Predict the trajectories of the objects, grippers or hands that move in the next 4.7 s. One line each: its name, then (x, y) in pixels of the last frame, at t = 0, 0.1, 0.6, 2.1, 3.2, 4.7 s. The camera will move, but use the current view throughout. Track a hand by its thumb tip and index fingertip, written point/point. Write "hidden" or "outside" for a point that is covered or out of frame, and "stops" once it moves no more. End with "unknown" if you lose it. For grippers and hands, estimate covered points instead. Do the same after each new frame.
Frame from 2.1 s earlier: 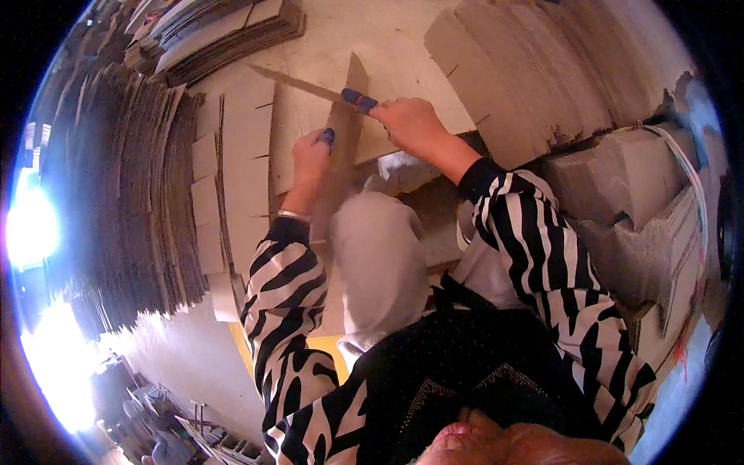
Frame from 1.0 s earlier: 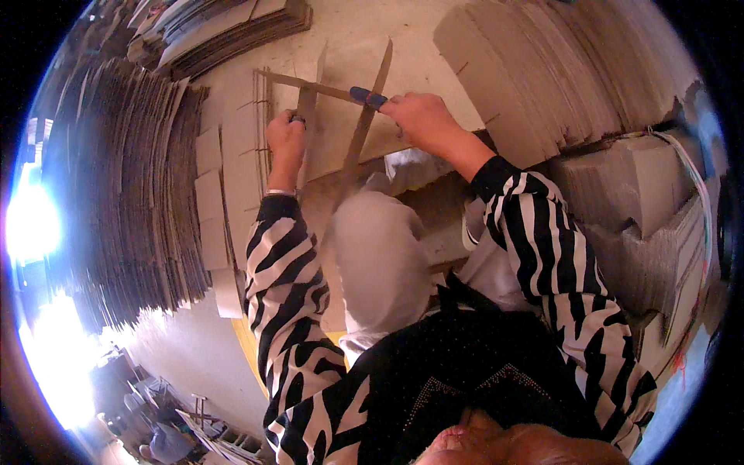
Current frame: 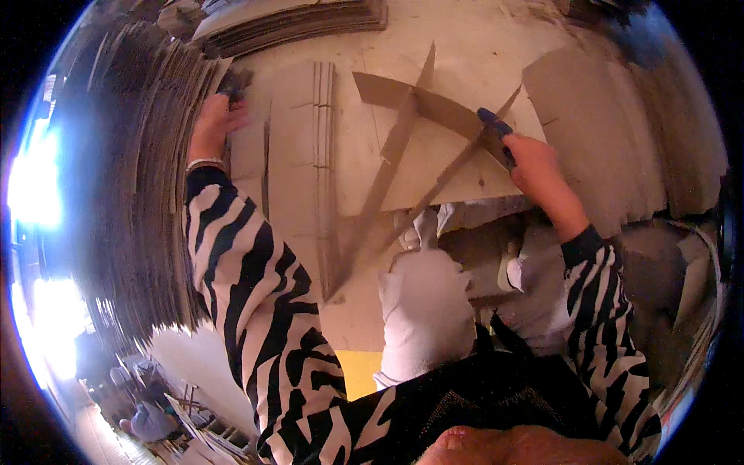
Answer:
short slotted cardboard strip: (439, 109) (434, 110) (437, 95) (489, 88) (507, 104) (511, 78)
long slotted cardboard strip: (436, 189) (434, 195) (424, 197) (430, 199) (472, 189) (489, 157)
long slotted cardboard strip: (384, 174) (380, 177) (372, 172) (387, 177) (412, 181) (430, 118)
short slotted cardboard strip: hidden hidden (545, 128) (433, 167) (422, 159) (449, 176)
left hand: (226, 96)/(237, 96) (218, 93)/(229, 94) (230, 113)/(242, 112) (360, 197)/(353, 187) (409, 207)/(405, 195) (410, 139)/(396, 124)
right hand: (515, 160)/(505, 146) (515, 162)/(505, 146) (514, 139)/(504, 120) (492, 175)/(486, 156) (494, 203)/(487, 189) (611, 203)/(619, 184)

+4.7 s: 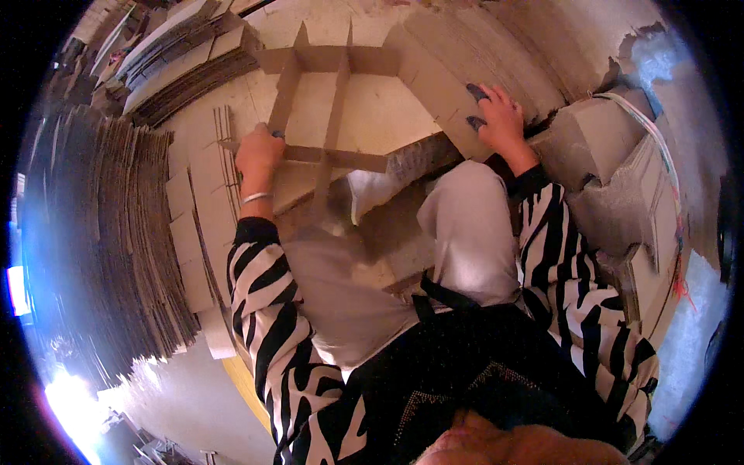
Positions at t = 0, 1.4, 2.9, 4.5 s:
short slotted cardboard strip: (329, 58) (307, 74) hidden hidden
long slotted cardboard strip: (334, 126) (316, 149) hidden hidden
long slotted cardboard strip: (279, 116) (255, 155) hidden hidden
short slotted cardboard strip: (312, 155) (290, 182) hidden hidden
short slotted cardboard strip: (448, 93) (299, 120) hidden hidden
short slotted cardboard strip: hidden hidden (301, 118) (284, 108)
long slotted cardboard strip: hidden hidden (206, 227) (313, 175)
left hand: (270, 138)/(260, 132) (227, 174)/(215, 175) (192, 221)/(182, 218) (263, 159)/(259, 153)
right hand: (480, 115)/(480, 95) (354, 108)/(341, 95) (377, 119)/(367, 107) (348, 131)/(339, 119)

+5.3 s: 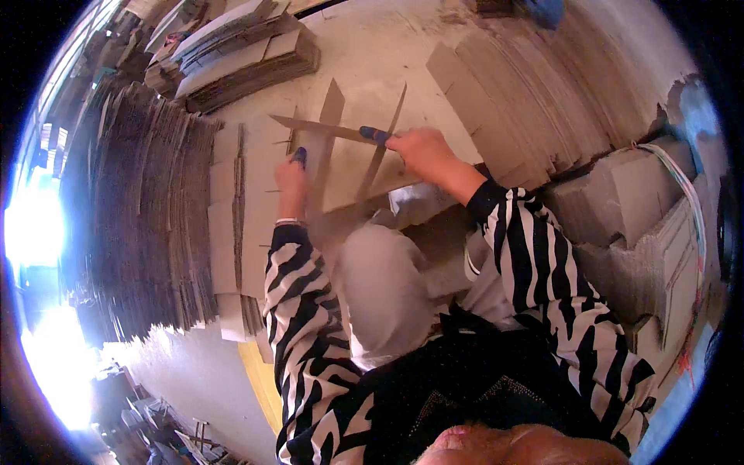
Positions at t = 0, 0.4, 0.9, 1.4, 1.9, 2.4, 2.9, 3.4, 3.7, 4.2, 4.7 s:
short slotted cardboard strip: (331, 130) (381, 103) (377, 108) (378, 103) (370, 98) (370, 99) (368, 98) (371, 100) (377, 95) (367, 96) (363, 118)
long slotted cardboard strip: (360, 195) (373, 177) (359, 187) (340, 204) (345, 179) (352, 169) (355, 166) (367, 186) (368, 171) (366, 169) (358, 184)
long slotted cardboard strip: (316, 174) (347, 165) (329, 178) (306, 196) (294, 176) (318, 167) (319, 167) (308, 183) (310, 172) (315, 155) (305, 176)
short slotted cardboard strip: hidden hidden (484, 121) (316, 168) (314, 179) (307, 171) (309, 171) (326, 176) (328, 174) (346, 188) (331, 210)
left hand: (302, 160)/(304, 157) (306, 173)/(310, 164) (302, 233)/(304, 217) (294, 210)/(291, 203) (291, 193)/(285, 189) (325, 215)/(321, 197) (323, 208)/(322, 188) (295, 205)/(291, 192) (295, 187)/(290, 175) (307, 167)/(300, 160) (302, 181)/(300, 175)
right hand: (402, 153)/(395, 148) (423, 120)/(416, 109) (525, 157)/(524, 143) (375, 170)/(373, 156) (381, 199)/(366, 189) (373, 195)/(358, 184) (380, 193)/(366, 186) (396, 197)/(381, 189) (395, 193)/(384, 187) (435, 167)/(433, 147) (474, 120)/(471, 104)

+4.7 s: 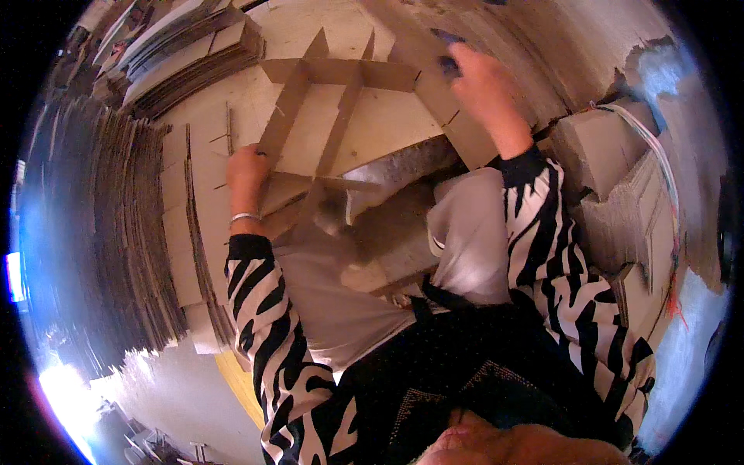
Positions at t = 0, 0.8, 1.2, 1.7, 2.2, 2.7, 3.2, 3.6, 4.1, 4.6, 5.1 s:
short slotted cardboard strip: (337, 72) (373, 48) (371, 51) (362, 44) (363, 41) hidden hidden hidden hidden hidden hidden
long slotted cardboard strip: (331, 145) (353, 132) (352, 133) (348, 129) (352, 126) hidden hidden hidden hidden hidden hidden
long slotted cardboard strip: (272, 139) (297, 115) (295, 117) (288, 116) (294, 107) hidden hidden hidden hidden hidden hidden
short slotted cardboard strip: (302, 177) (323, 152) (321, 154) (308, 144) (329, 150) hidden hidden hidden hidden hidden hidden
short slotted cardboard strip: (413, 41) (341, 78) (340, 83) (327, 73) (337, 85) hidden hidden hidden hidden hidden hidden
short slotted cardboard strip: hidden hidden hidden hidden hidden (442, 80) (442, 80) (442, 80) (440, 90) (347, 76) (299, 92)
long slotted cardboard strip: hidden hidden hidden hidden hidden (217, 200) (217, 200) (217, 200) (210, 184) (222, 163) (309, 153)
left hand: (268, 146)/(267, 140) (281, 129)/(280, 125) (283, 131)/(281, 127) (346, 125)/(342, 105) (286, 101)/(278, 89) (349, 134)/(332, 112) (170, 203)/(163, 183) (199, 245)/(192, 234) (220, 174)/(210, 169) (237, 146)/(232, 138) (324, 130)/(332, 126)
right hand: (467, 71)/(462, 54) (406, 105)/(391, 93) (408, 106)/(394, 95) (398, 98)/(385, 88) (408, 104)/(396, 95) (354, 107)/(347, 105) (380, 93)/(375, 82) (443, 95)/(449, 73) (456, 79)/(457, 65) (411, 107)/(402, 98) (386, 114)/(375, 103)

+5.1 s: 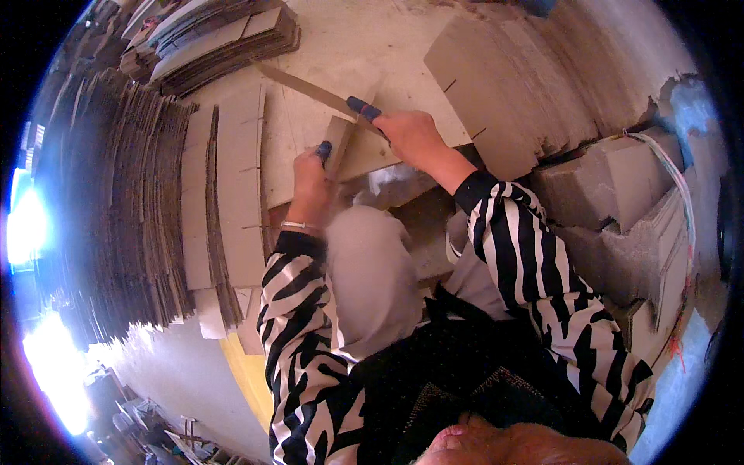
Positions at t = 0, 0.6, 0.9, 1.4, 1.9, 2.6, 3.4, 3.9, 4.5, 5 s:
short slotted cardboard strip: (325, 98) (365, 88) (330, 88) (334, 98) (355, 91) (383, 66) (393, 52) (400, 53) (407, 54) (421, 53)
long slotted cardboard strip: (331, 157) (360, 164) (349, 166) (359, 163) (358, 164) (359, 148) (335, 147) (340, 143) (345, 154) (354, 133)
long slotted cardboard strip: (238, 186) (249, 167) (256, 152) (312, 149) (315, 150) (319, 139) (294, 141) (300, 136) (295, 143) (303, 123)
short slotted cardboard strip: hidden hidden hidden hidden hidden (498, 101) (358, 68) (372, 44) (310, 123) (318, 125)
short slotted cardboard strip: hidden hidden hidden hidden hidden hidden hidden (342, 63) (380, 68) (380, 68)
left hand: (347, 135)/(355, 132) (268, 148)/(256, 145) (268, 137)/(269, 130) (303, 131)/(310, 140) (282, 132)/(293, 132) (276, 197)/(280, 179) (284, 176)/(272, 164) (284, 174)/(275, 158) (281, 159)/(278, 155) (334, 160)/(331, 150)
right hand: (409, 126)/(398, 114) (418, 128)/(403, 115) (399, 125)/(387, 116) (406, 129)/(395, 120) (417, 114)/(404, 102) (527, 128)/(530, 106) (389, 69)/(383, 65) (404, 55)/(407, 43) (373, 136)/(362, 126) (384, 150)/(374, 145)

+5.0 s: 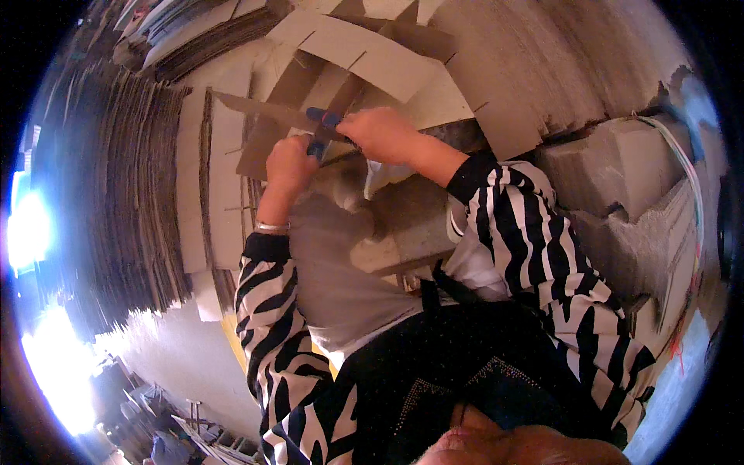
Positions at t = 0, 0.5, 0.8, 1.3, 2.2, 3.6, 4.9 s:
short slotted cardboard strip: (395, 31) (381, 26) (389, 11) (381, 18) (369, 30) hidden hidden
long slotted cardboard strip: (328, 122) (331, 135) (345, 127) (348, 120) (347, 115) hidden hidden
long slotted cardboard strip: (273, 116) (269, 129) (287, 115) (288, 99) (291, 99) hidden hidden
short slotted cardboard strip: (288, 116) (289, 124) (313, 113) (328, 133) (326, 136) hidden hidden
short slotted cardboard strip: (355, 49) (355, 49) (355, 49) (351, 34) (338, 73) hidden hidden
short slotted cardboard strip: hidden hidden hidden hidden hidden (462, 80) (306, 87)
long slotted cardboard strip: hidden hidden hidden hidden hidden (215, 183) (332, 144)
left hand: (308, 152)/(305, 142) (263, 147)/(253, 141) (276, 135)/(271, 128) (287, 111)/(276, 107) (280, 113)/(274, 108) (191, 250)/(185, 236) (328, 121)/(330, 126)
right hand: (361, 138)/(349, 132) (369, 144)/(350, 138) (387, 129)/(372, 122) (396, 41)/(401, 31) (409, 92)/(397, 82) (493, 92)/(493, 72) (386, 112)/(370, 102)

